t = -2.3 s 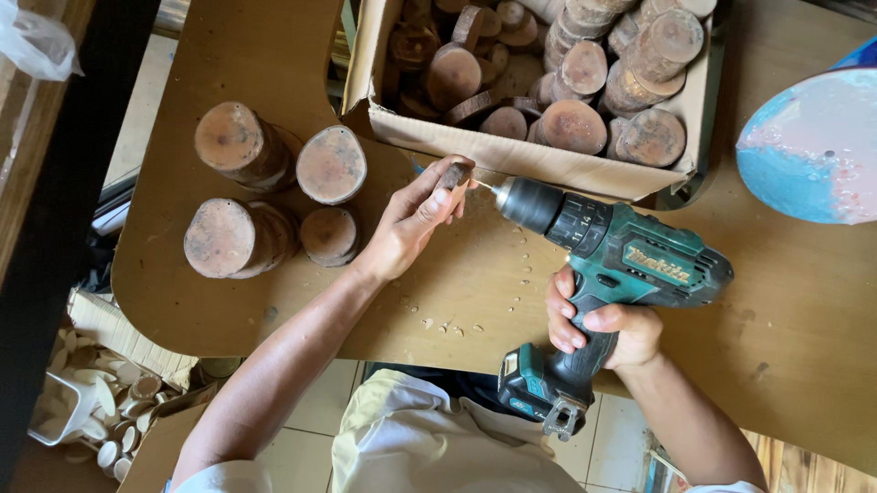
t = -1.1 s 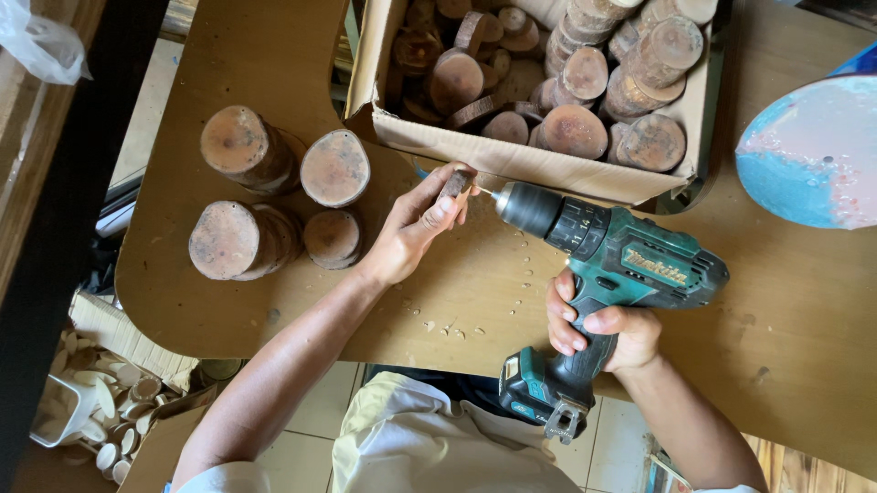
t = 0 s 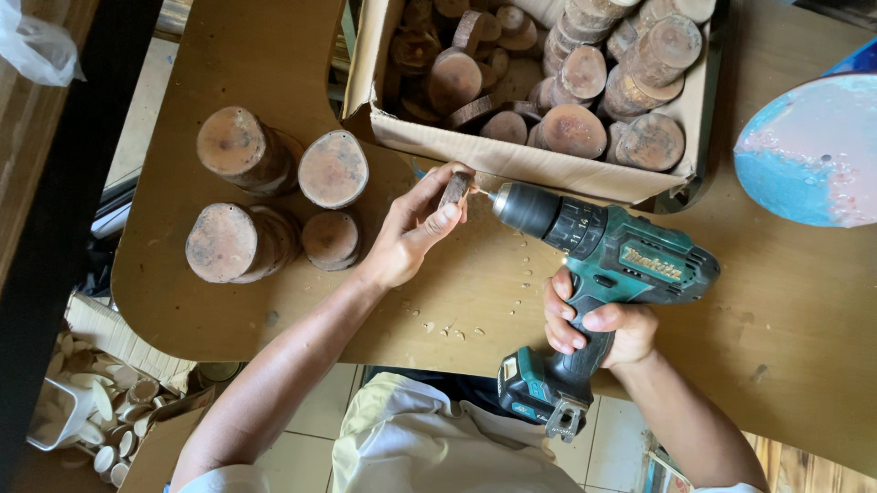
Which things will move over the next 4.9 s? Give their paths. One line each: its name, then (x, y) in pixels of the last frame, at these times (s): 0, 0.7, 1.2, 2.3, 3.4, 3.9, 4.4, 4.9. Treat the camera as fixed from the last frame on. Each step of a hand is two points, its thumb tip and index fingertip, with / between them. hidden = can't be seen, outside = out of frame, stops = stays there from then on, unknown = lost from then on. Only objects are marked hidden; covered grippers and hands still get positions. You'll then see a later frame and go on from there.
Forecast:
left hand: (455, 205)/(472, 176) (468, 218)/(476, 166) (469, 215)/(480, 166) (465, 218)/(476, 179) (468, 220)/(475, 181) stops

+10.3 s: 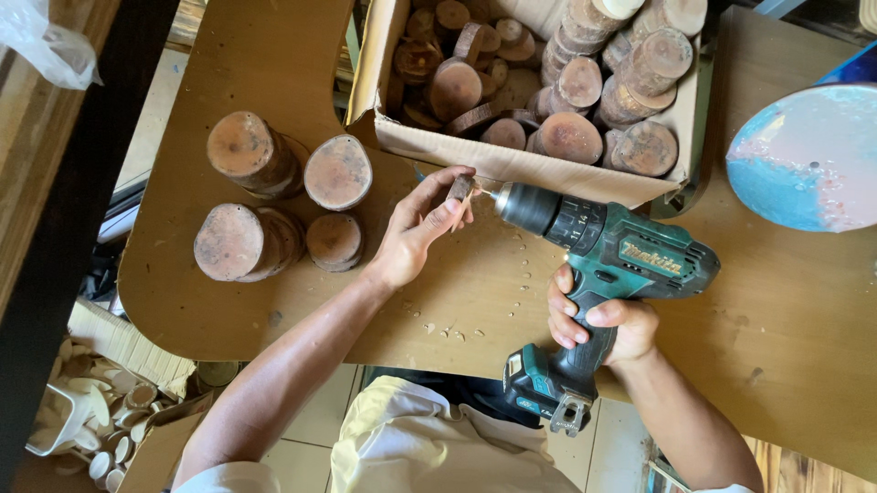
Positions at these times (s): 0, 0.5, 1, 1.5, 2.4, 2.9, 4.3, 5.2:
teal and black cordless drill: (608, 262) (614, 255) (603, 245) (583, 238) stops
round wood slice: (458, 193) (443, 203) (463, 245) (347, 272) (337, 249) (328, 245) stops
left hand: (456, 201)/(475, 171) (418, 181)/(457, 174) (476, 267)/(475, 225) (371, 288)/(336, 240) (375, 267)/(300, 229) (359, 279)/(290, 234) (504, 17)/(461, 1) (499, 104)/(546, 90)
right hand: (594, 325)/(564, 287) (601, 311)/(570, 269) (594, 299)/(562, 261) (581, 280)/(555, 262) (579, 280)/(554, 262) (578, 284)/(549, 266) (572, 282)/(538, 262) (572, 288)/(533, 257)

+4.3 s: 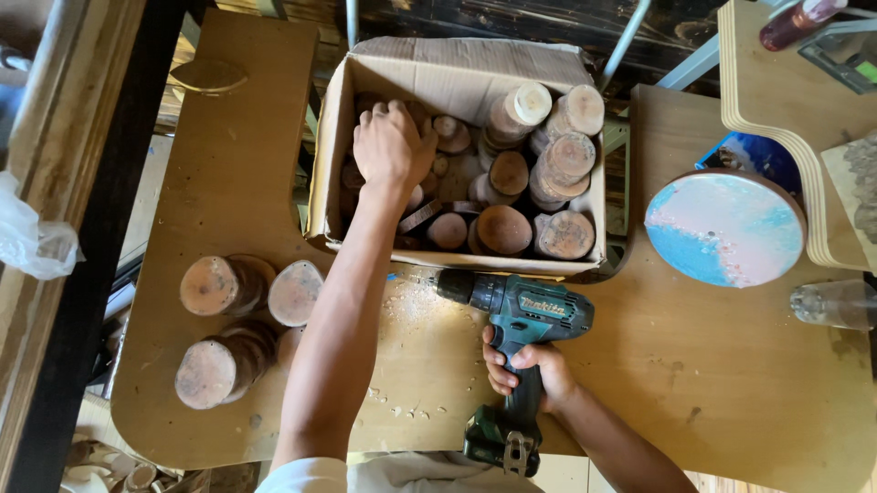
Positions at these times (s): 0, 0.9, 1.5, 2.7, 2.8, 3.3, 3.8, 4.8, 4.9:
teal and black cordless drill: (522, 316) (522, 320) (523, 321) (544, 350) stops
round wood slice: hidden (446, 264) (399, 311) (399, 300) (398, 304) (412, 304) (402, 328) (389, 312) (391, 309)
left hand: (437, 129)/(399, 118) (425, 244)/(465, 223) (378, 296)/(411, 279) (375, 290)/(406, 263) (369, 290)/(403, 269) (381, 295)/(409, 270) (369, 286)/(417, 295) (360, 282)/(417, 288) (357, 280)/(418, 283)
right hand: (517, 362)/(488, 341) (518, 366)/(485, 336) (518, 360)/(483, 332) (530, 404)/(498, 364) (531, 404)/(500, 364) (535, 396)/(505, 357) (537, 395)/(504, 355) (535, 399)/(506, 359) (536, 404)/(505, 363)

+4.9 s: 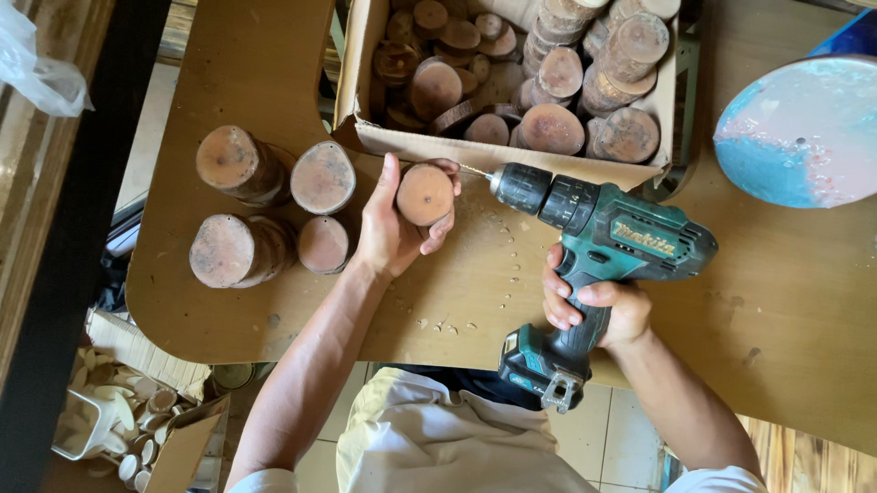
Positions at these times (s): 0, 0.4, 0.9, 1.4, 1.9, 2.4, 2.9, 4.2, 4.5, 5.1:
teal and black cordless drill: (600, 244) (599, 253) (598, 255) (597, 258) (593, 257) (591, 255) (585, 256) stops
left hand: (389, 156)/(456, 167) (412, 177)/(454, 164) (431, 189)/(465, 160) (419, 178)/(464, 164) (413, 178)/(459, 178) (419, 181)/(457, 181) (415, 181)/(449, 184) (412, 193)/(450, 190) (410, 192)/(447, 190) (409, 195)/(447, 198)
right hand: (583, 305)/(549, 263) (583, 313)/(547, 273) (582, 316)/(544, 276) (581, 317)/(545, 277) (586, 312)/(542, 278) (583, 309)/(539, 276) (577, 308)/(535, 276) (567, 311)/(543, 286) stops

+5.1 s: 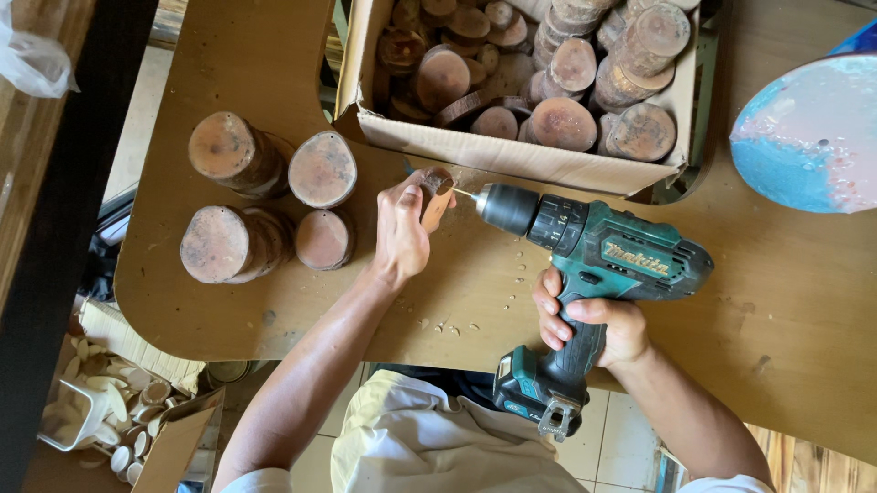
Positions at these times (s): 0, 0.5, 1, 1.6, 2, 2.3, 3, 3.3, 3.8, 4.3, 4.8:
teal and black cordless drill: (593, 262) (593, 261) (593, 262) (591, 262) (591, 263) (590, 264) (590, 264) (590, 263) (588, 261) (588, 248) (601, 244)
round wood slice: (436, 200) (435, 201) (436, 200) (436, 201) (438, 201) (439, 201) (440, 201) (440, 201) (441, 200) (434, 193) (443, 183)
left hand: (411, 192)/(451, 195) (412, 196)/(451, 197) (412, 195)/(451, 195) (412, 195)/(452, 195) (412, 195)/(451, 200) (414, 194)/(450, 208) (415, 193)/(454, 197) (415, 194)/(453, 205) (414, 194)/(449, 206) (414, 202)/(446, 165) (443, 201)/(456, 147)
right hand: (574, 314)/(553, 292) (572, 315)/(551, 293) (573, 317)/(555, 294) (574, 317)/(554, 294) (573, 317)/(554, 293) (571, 317)/(551, 293) (570, 317)/(551, 294) (570, 318)/(550, 294) (568, 316)/(549, 291) (578, 304)/(555, 280) (592, 301)/(566, 276)

